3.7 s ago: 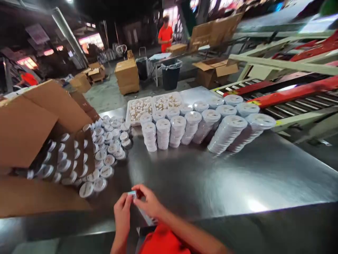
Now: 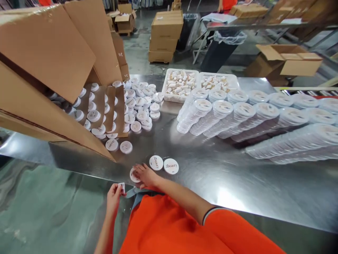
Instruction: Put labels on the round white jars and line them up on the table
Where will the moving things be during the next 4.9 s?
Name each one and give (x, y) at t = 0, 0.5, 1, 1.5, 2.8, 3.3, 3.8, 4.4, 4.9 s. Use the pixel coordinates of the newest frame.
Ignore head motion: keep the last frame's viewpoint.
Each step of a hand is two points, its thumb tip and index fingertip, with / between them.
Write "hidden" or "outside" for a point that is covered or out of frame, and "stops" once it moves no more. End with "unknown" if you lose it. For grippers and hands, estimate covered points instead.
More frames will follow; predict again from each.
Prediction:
strip of barcode labels: (122, 188) (120, 189) (139, 182) (139, 185) (147, 185) (146, 187) (147, 187) (132, 196) (120, 204)
round white jar: (135, 174) (140, 169) stops
round white jar: (156, 163) (156, 163) (155, 162) hidden (154, 170) stops
round white jar: (171, 166) (171, 166) (171, 166) (171, 166) (170, 165) (173, 171) (168, 173) stops
left hand: (122, 185)/(122, 190) (120, 186)/(121, 189) (140, 181)/(141, 185) (140, 183)/(139, 187) (148, 183)/(146, 187) stops
right hand: (139, 185)/(133, 173) (138, 163)/(140, 164) (152, 167)/(153, 156) unknown

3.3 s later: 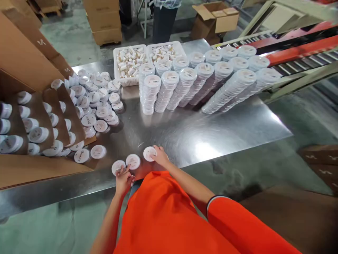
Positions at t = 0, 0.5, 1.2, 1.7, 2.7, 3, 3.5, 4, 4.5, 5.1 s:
strip of barcode labels: (131, 180) (131, 180) (120, 196) (110, 210) (126, 181) (128, 176) (130, 176) (129, 177) (128, 177) (135, 176)
round white jar: (98, 152) (98, 152) (98, 152) (103, 149) (158, 144) (161, 150) (160, 153) stops
round white jar: (81, 156) (81, 156) (81, 156) (87, 154) (138, 138) (138, 138) (138, 138) (137, 138) (175, 147) (173, 149)
right hand: (151, 155)/(153, 147) (150, 165)/(139, 154) (124, 155)/(118, 146) (92, 160)/(85, 155) (156, 136)/(157, 142) (160, 144)/(162, 145) (159, 152)/(162, 144) (140, 145)/(133, 134) (176, 156)/(174, 141) (173, 158)/(172, 142)

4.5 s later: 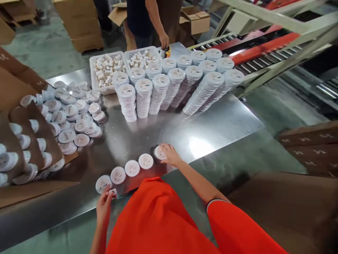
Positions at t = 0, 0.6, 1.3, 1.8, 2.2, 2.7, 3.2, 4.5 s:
strip of barcode labels: (112, 193) (119, 191) (114, 196) (115, 200) (126, 193) (147, 181) (162, 180) (165, 175)
left hand: (112, 191)/(114, 197) (119, 190)/(120, 195) (113, 196)/(114, 197) (113, 202)/(115, 201) (126, 195)/(127, 195) (148, 181)/(146, 187) (157, 171)/(155, 181) (164, 171)/(167, 174)
right hand: (162, 161)/(159, 146) (159, 164)/(157, 148) (157, 158)/(158, 146) (117, 206)/(120, 198) (127, 195)/(133, 194) (150, 181)/(151, 181) (163, 163)/(163, 166) (161, 156)/(164, 155)

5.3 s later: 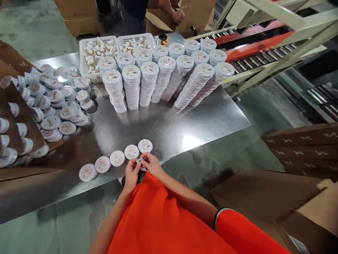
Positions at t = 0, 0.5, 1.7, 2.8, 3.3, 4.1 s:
strip of barcode labels: (140, 162) (136, 170) (136, 169) (117, 174) (123, 174) (124, 175)
left hand: (140, 162)/(139, 162) (132, 162)/(133, 171) (135, 164)/(137, 165) (115, 170)/(115, 177) (120, 170)/(120, 175) (121, 171)/(122, 175)
right hand: (140, 162)/(141, 160) (139, 157)/(139, 159) (136, 152)/(139, 150) (118, 170)/(118, 170) (124, 156)/(124, 158) (123, 155)/(124, 156)

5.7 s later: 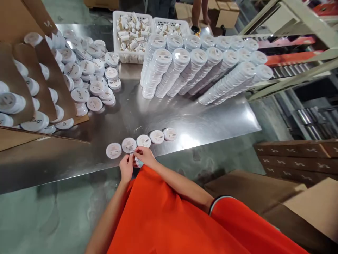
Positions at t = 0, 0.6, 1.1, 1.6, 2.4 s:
strip of barcode labels: (136, 159) (135, 161) (135, 161) (134, 160) (125, 162)
left hand: (133, 153)/(131, 162) (133, 157)/(135, 159) (133, 157)/(135, 160) (133, 156)/(134, 156) (123, 160)/(123, 163)
right hand: (134, 154)/(136, 155) (135, 145)/(134, 147) (134, 144)/(134, 146) (136, 143)/(136, 143) (124, 160)/(126, 160)

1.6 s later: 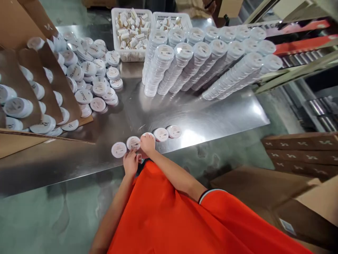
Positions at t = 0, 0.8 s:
strip of barcode labels: (139, 159) (131, 161)
left hand: (138, 155)/(140, 154) (129, 159)/(129, 162)
right hand: (141, 141)/(140, 142) (130, 159)/(131, 159)

